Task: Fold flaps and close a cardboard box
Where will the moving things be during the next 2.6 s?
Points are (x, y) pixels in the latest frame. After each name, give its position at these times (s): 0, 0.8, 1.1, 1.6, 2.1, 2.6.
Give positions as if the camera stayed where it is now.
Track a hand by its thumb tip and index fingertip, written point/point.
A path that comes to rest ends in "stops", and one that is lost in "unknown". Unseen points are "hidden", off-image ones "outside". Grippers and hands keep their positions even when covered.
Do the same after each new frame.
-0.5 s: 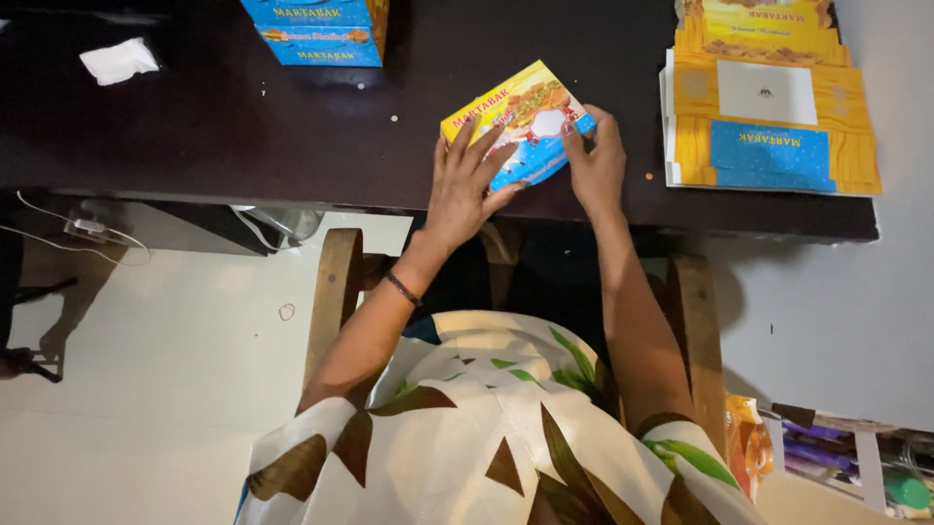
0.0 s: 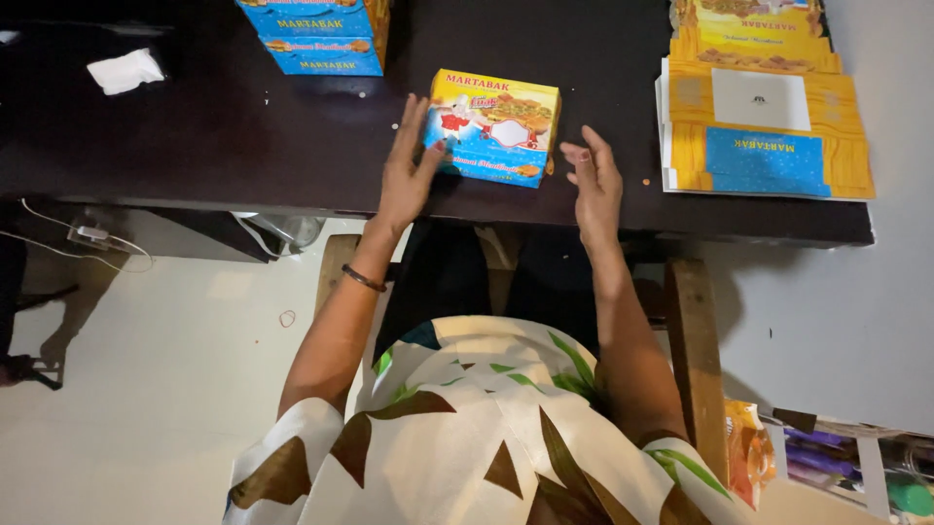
left hand: (443, 145)/(427, 100) (443, 147)/(430, 111) (427, 138)/(418, 104) (432, 99)/(434, 81) (427, 106)/(430, 84) (427, 150)/(420, 120)
right hand: (585, 151)/(586, 130) (505, 186)/(563, 143) (556, 162)/(616, 132) (570, 111)/(580, 90) (584, 126)/(572, 105) (512, 187)/(544, 153)

